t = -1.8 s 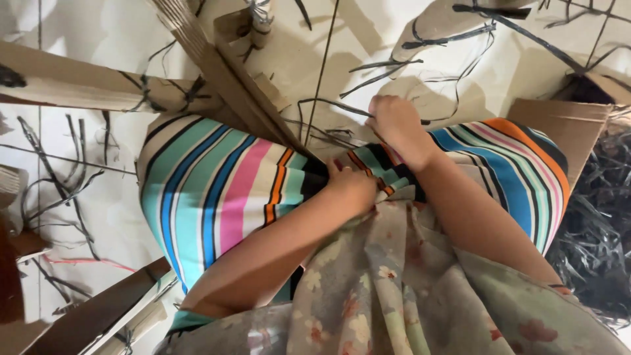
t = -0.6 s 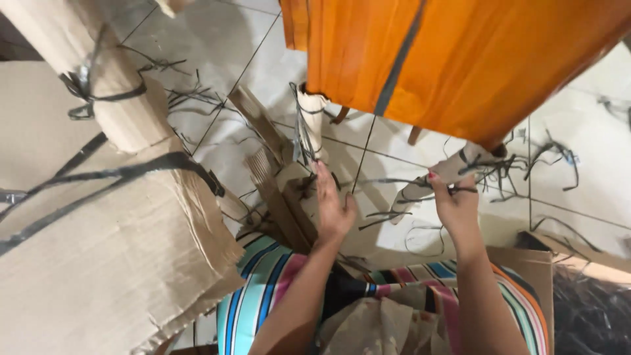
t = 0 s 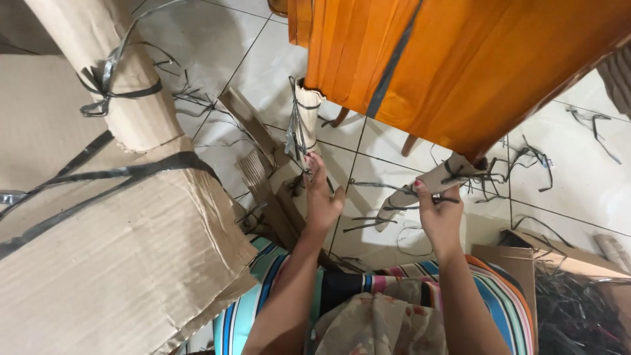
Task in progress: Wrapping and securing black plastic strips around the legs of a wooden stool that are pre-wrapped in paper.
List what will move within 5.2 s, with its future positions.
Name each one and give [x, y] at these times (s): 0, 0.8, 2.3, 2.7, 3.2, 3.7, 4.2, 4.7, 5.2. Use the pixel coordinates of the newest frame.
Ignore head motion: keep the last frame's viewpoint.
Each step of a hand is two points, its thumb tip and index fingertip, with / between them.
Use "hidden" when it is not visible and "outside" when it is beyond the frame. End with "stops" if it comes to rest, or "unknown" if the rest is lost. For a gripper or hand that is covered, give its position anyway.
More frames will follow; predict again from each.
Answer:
orange wooden stool: [434, 74] [428, 78] [381, 127] [382, 107] [411, 110] [410, 97] [425, 104] [417, 80] [417, 80]
brown cardboard wrapping piece: [294, 209] [294, 209] [294, 209] [294, 209] [294, 209] [294, 209] [294, 209] [286, 233] [342, 209]
black plastic strip: [399, 189] [379, 209] [412, 182] [409, 182] [404, 187] [399, 192] [389, 202] [392, 218] [395, 239]
left hand: [341, 189]/[314, 152] [337, 166]/[324, 142] [406, 259]/[427, 256] [359, 235]/[315, 210] [313, 196]/[305, 188] [310, 169]/[306, 167] [341, 209]/[313, 167] [370, 300]/[359, 290] [296, 196]/[290, 218]
right hand: [419, 186]/[430, 177] [390, 206]/[392, 201] [429, 178]/[424, 172] [427, 176]/[424, 173] [423, 185]/[422, 180] [415, 190]/[417, 183] [404, 210]/[418, 201] [311, 249]/[311, 252] [377, 238]/[392, 250]

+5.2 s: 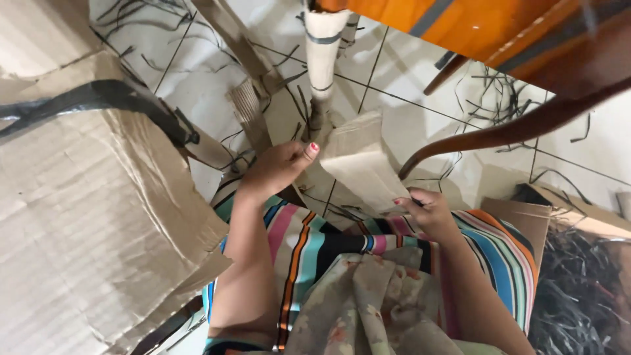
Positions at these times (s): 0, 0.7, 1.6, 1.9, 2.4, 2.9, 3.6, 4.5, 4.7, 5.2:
brown cardboard wrapping piece: [365, 168] [525, 159] outside outside outside outside [615, 128] outside outside outside
black plastic strip: [418, 202] [479, 184] [586, 169] [572, 172] outside [584, 174] [595, 136] [601, 173] outside [611, 139]
left hand: [312, 146]/[304, 169] [443, 171]/[433, 145] [555, 107]/[537, 106] [566, 141]/[550, 103] [550, 141]/[534, 113] [568, 138]/[536, 109] [532, 103]/[534, 71] [590, 139]/[601, 141] [618, 141]/outside [583, 148]/outside
right hand: [397, 199]/[413, 214] [445, 181]/[457, 171] [553, 131]/[585, 126] [553, 151]/[573, 130] outside [579, 146]/[607, 126] [560, 122]/[585, 101] [561, 127]/[592, 116] [571, 125]/[601, 118] [608, 149]/outside

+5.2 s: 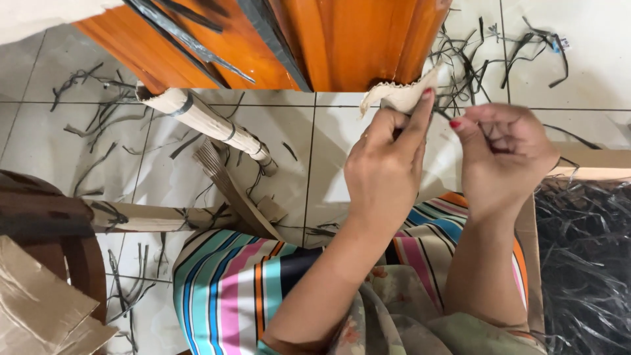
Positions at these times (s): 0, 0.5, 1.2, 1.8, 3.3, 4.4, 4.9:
brown cardboard wrapping piece: [402, 101] [397, 97] [388, 96] [400, 116] [396, 107] stops
black plastic strip: [440, 114] [436, 118] [404, 143] [408, 125] [400, 123] [399, 123] [389, 119]
left hand: [417, 132]/[428, 95] [415, 117]/[423, 93] [423, 118]/[428, 94] [390, 122]/[418, 114] [389, 138]/[389, 128] [349, 121]/[359, 110] [316, 116]/[327, 107]
right hand: [459, 119]/[476, 115] [448, 132]/[467, 126] [398, 146]/[406, 147] [428, 108]/[416, 93] [419, 130]/[414, 118] [465, 118]/[441, 129] [467, 86]/[445, 105]

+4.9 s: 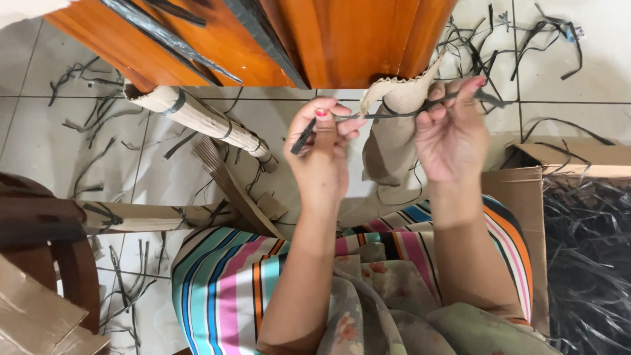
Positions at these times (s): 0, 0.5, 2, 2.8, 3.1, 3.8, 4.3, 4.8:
black plastic strip: [394, 115] [410, 110] [404, 111] [407, 116] [411, 110] [404, 110] [402, 111] [415, 117]
left hand: [318, 111]/[330, 101] [386, 121]/[394, 124] [399, 119]/[407, 112] [394, 125]/[364, 99] [389, 124]/[378, 109] [397, 119]/[356, 89] [387, 131]/[362, 95] [394, 134]/[363, 100]
right hand: [478, 82]/[454, 102] [474, 93]/[454, 102] [408, 120]/[416, 124] [410, 120]/[419, 117] [410, 119]/[416, 111] [408, 123]/[415, 114] [400, 130]/[404, 125] [402, 131]/[408, 128]

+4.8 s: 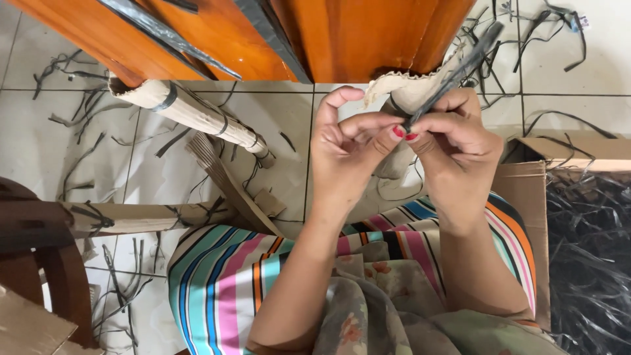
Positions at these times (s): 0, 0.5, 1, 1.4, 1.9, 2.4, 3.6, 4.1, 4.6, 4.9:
black plastic strip: [416, 113] [402, 126] [411, 113] [417, 86] stops
left hand: [396, 135]/[361, 97] [394, 137]/[372, 138] [372, 118]/[355, 120] [337, 200]/[332, 188] [351, 268]/[356, 258] [355, 259]/[345, 269] [364, 257]/[349, 265] [370, 260]/[388, 245] [492, 279]/[516, 278] [485, 291]/[498, 292]
right hand: [404, 131]/[411, 129] [403, 135]/[415, 130] [445, 116]/[459, 120] [426, 173]/[426, 166] [329, 223]/[328, 212] [334, 203]/[338, 199] [329, 207]/[318, 197] [425, 247]/[420, 238] [506, 274]/[506, 263] [549, 284]/[553, 270]

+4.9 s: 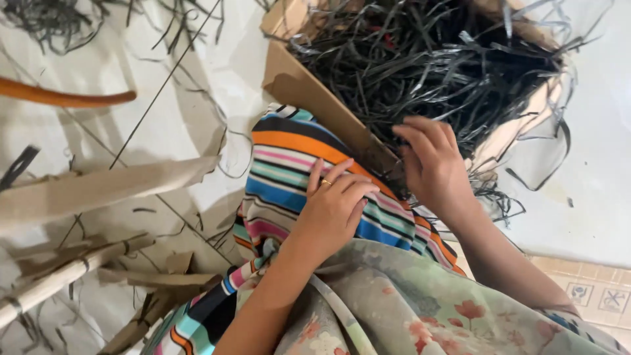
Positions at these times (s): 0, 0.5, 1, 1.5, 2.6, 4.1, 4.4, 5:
bunch of black plastic strips: hidden hidden hidden [351, 108] [73, 319] [172, 264] [194, 238] [100, 332]
black plastic strip: hidden hidden hidden hidden hidden [129, 231] [185, 201] [115, 77]
left hand: [363, 199]/[373, 190] [371, 198]/[380, 187] [373, 188]/[374, 166] [371, 197]/[377, 167] [149, 271]/[157, 243] [229, 255]/[212, 240] [234, 259]/[217, 247] [172, 257]/[148, 234]
right hand: [406, 143]/[396, 129] [398, 152]/[387, 148] [378, 117]/[370, 82] [393, 123]/[367, 108] [158, 294]/[156, 295] [174, 238]/[173, 232] [224, 192]/[235, 180] [179, 93]/[169, 86]

